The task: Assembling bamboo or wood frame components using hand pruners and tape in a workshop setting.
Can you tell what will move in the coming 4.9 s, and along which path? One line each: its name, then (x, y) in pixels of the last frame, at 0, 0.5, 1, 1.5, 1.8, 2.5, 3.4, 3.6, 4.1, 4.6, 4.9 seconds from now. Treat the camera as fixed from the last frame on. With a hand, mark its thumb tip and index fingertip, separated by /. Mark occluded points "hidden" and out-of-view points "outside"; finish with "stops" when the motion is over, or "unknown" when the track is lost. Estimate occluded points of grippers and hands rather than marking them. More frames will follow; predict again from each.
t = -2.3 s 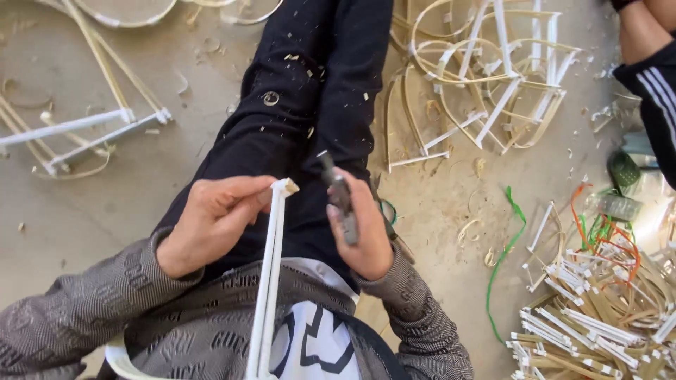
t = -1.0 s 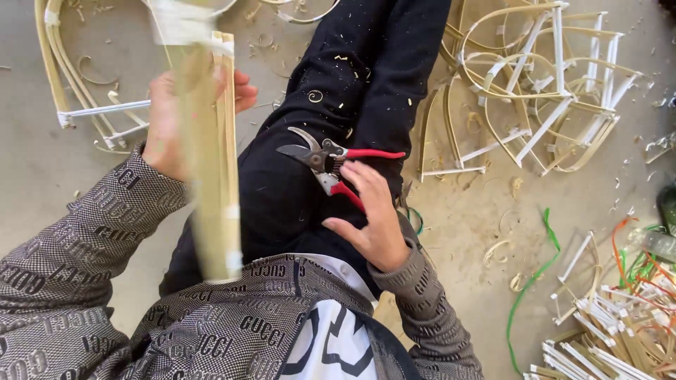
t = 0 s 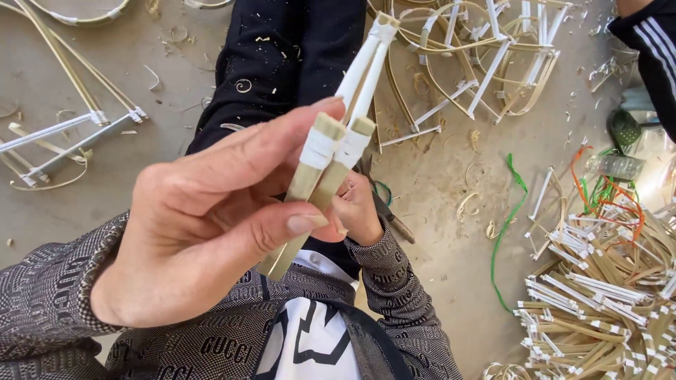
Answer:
taped U-shaped bamboo frame: (327, 158) (300, 102) (354, 84) (333, 109) (319, 123) (315, 163) (318, 141) (315, 140) (332, 147) (275, 96) (366, 28)
left hand: (304, 221)/(320, 115) (186, 133)/(158, 21) (220, 129)/(193, 49) (285, 138)/(295, 89) (254, 118)/(265, 66) (235, 150)/(234, 109) (241, 84)/(283, 45) (251, 81)/(299, 64) (246, 129)/(269, 137) (243, 205)/(264, 202) (328, 178)/(319, 84)
right hand: (313, 190)/(307, 173) (363, 173)/(360, 147) (377, 194)/(405, 154) (423, 115)/(402, 89) (401, 150)/(422, 119) (405, 191)/(408, 161) (447, 137)/(433, 105) (445, 128)/(435, 101) (444, 146)/(434, 117) (387, 145)/(376, 113) (437, 114)/(432, 89)

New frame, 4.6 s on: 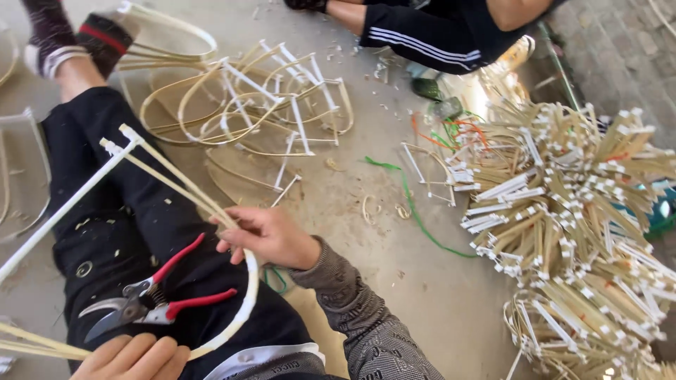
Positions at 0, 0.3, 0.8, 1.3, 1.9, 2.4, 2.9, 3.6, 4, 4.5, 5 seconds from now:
taped U-shaped bamboo frame: (121, 259) (162, 172) (239, 180) (136, 187) (168, 199) (277, 101) stops
taped U-shaped bamboo frame: hidden hidden hidden hidden hidden hidden (66, 224) (244, 197) (132, 201) (136, 243) (142, 245)
left hand: (166, 355)/(180, 338) (166, 292)/(97, 245) (216, 317)/(220, 296) (62, 262)/(27, 216) (88, 267)/(96, 239) unknown
right hand: (231, 230)/(214, 214) (252, 186)/(241, 172) (244, 195)/(231, 182) (218, 254)/(216, 218) (230, 238)/(225, 227) (219, 254)/(214, 224) (138, 305)/(134, 250) (251, 180)/(244, 155) (240, 198)/(221, 199) (243, 214)/(236, 223) (194, 274)/(187, 247)

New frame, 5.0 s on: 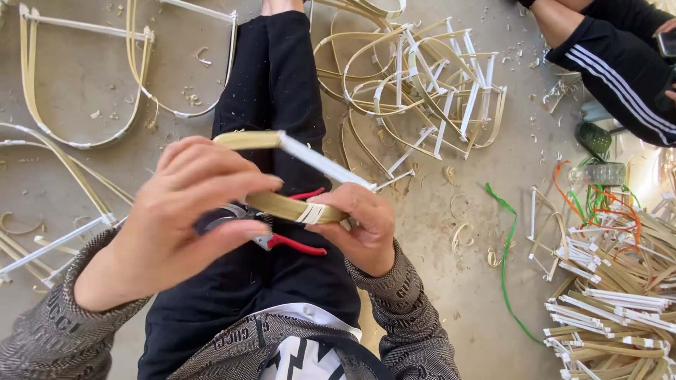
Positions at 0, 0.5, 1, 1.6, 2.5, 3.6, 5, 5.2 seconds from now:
taped U-shaped bamboo frame: (290, 179) (287, 185) (277, 203) (272, 204) (234, 120) (249, 168) (344, 281) (336, 283)
left hand: (264, 234)/(268, 181) (278, 236)/(267, 226) (264, 226)/(270, 199) (270, 231)/(269, 202) (248, 160)/(269, 145) (234, 211)/(248, 207) (258, 237)/(271, 223) (256, 243)/(273, 229)
right hand: (310, 222)/(316, 197) (304, 231)/(312, 232) (301, 233)/(306, 201) (290, 228)/(291, 202) (294, 161)/(289, 138) (370, 240)/(373, 235) (285, 256)/(284, 217) (284, 258)/(284, 217)

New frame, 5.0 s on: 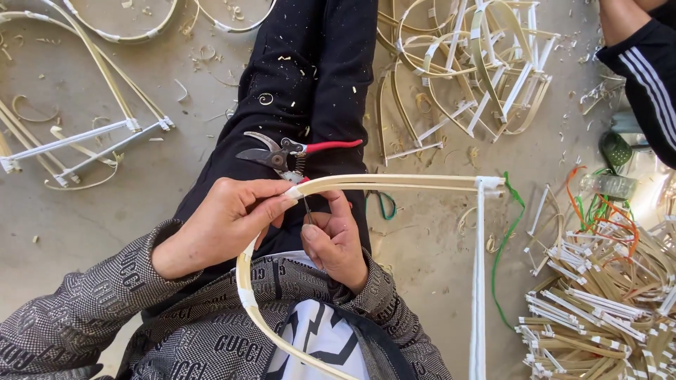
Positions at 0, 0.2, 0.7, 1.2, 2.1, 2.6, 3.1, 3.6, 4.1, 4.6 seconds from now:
taped U-shaped bamboo frame: (370, 269) (360, 268) (366, 249) (327, 198) (337, 217) (325, 222) (317, 228) (331, 227) (342, 177) (353, 155)
wooden-handled knife: (312, 220) (309, 218) (314, 212) (395, 242) stops
left hand: (288, 203)/(302, 189) (283, 208)/(303, 197) (285, 198)/(299, 196) (259, 88)/(289, 94) (294, 209)/(314, 182) (272, 225)/(286, 186) (261, 224)/(267, 194) (283, 228)/(295, 199) (296, 157)/(320, 154) (312, 99)/(347, 85)
right hand: (308, 227)/(312, 184) (305, 227)/(311, 183) (307, 222)/(314, 177) (401, 204)/(411, 191) (387, 238)/(389, 212) (380, 254)/(380, 229) (365, 258)/(374, 236) (373, 249)/(379, 229) (412, 178)/(397, 153) (441, 172)/(418, 148)

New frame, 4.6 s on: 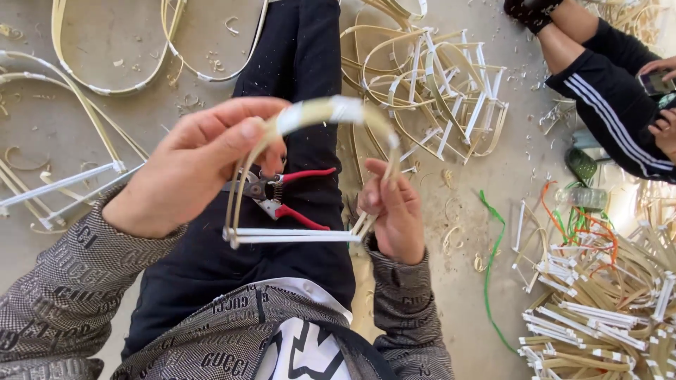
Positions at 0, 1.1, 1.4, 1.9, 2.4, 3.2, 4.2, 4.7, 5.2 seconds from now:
red-handled pruning shears: (271, 194) (271, 194) (271, 194) (271, 194) (271, 194) (275, 196) (314, 217) (290, 238) (288, 245)
taped U-shaped bamboo frame: (308, 174) (292, 192) (212, 156) (199, 152) (241, 193) (181, 310) (209, 332) (207, 340) (203, 347)
left hand: (255, 127)/(289, 113) (257, 175)/(249, 117) (156, 103)/(158, 92) (170, 138)/(167, 131) (211, 108)/(213, 81) (220, 207)/(237, 193) (243, 221)/(257, 207) (249, 235)/(266, 215) (248, 244)/(265, 225)
right hand: (394, 181)/(372, 163) (402, 186)/(395, 176) (342, 189)/(324, 196) (254, 258)/(263, 250) (228, 310)/(235, 302) (295, 213)/(278, 177) (306, 234)/(312, 193) (293, 259)/(290, 209) (291, 268)/(285, 216)

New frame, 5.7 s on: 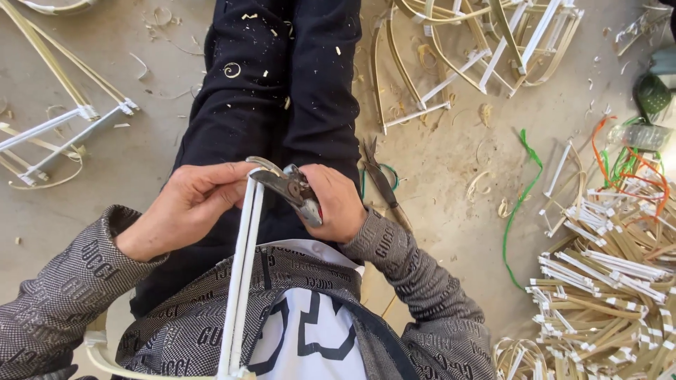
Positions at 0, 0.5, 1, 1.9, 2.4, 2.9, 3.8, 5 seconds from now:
red-handled pruning shears: (296, 190) (352, 140) (313, 155) (296, 194) (276, 171) (261, 175) (261, 175) (267, 173)
taped U-shaped bamboo frame: (206, 306) (201, 161) (235, 297) (224, 292) (234, 198) (243, 111) (302, 90) (516, 38)
left hand: (246, 188)/(267, 169) (103, 143)/(97, 64) (279, 180)/(283, 157) (249, 184)/(266, 167) unknown
right hand: (298, 198)/(300, 169) (308, 184)/(304, 137) (280, 195)/(279, 167) (293, 201)/(295, 165) (262, 210)/(290, 143) (332, 155)/(317, 137) (354, 160)/(341, 139) (297, 199)/(291, 141)

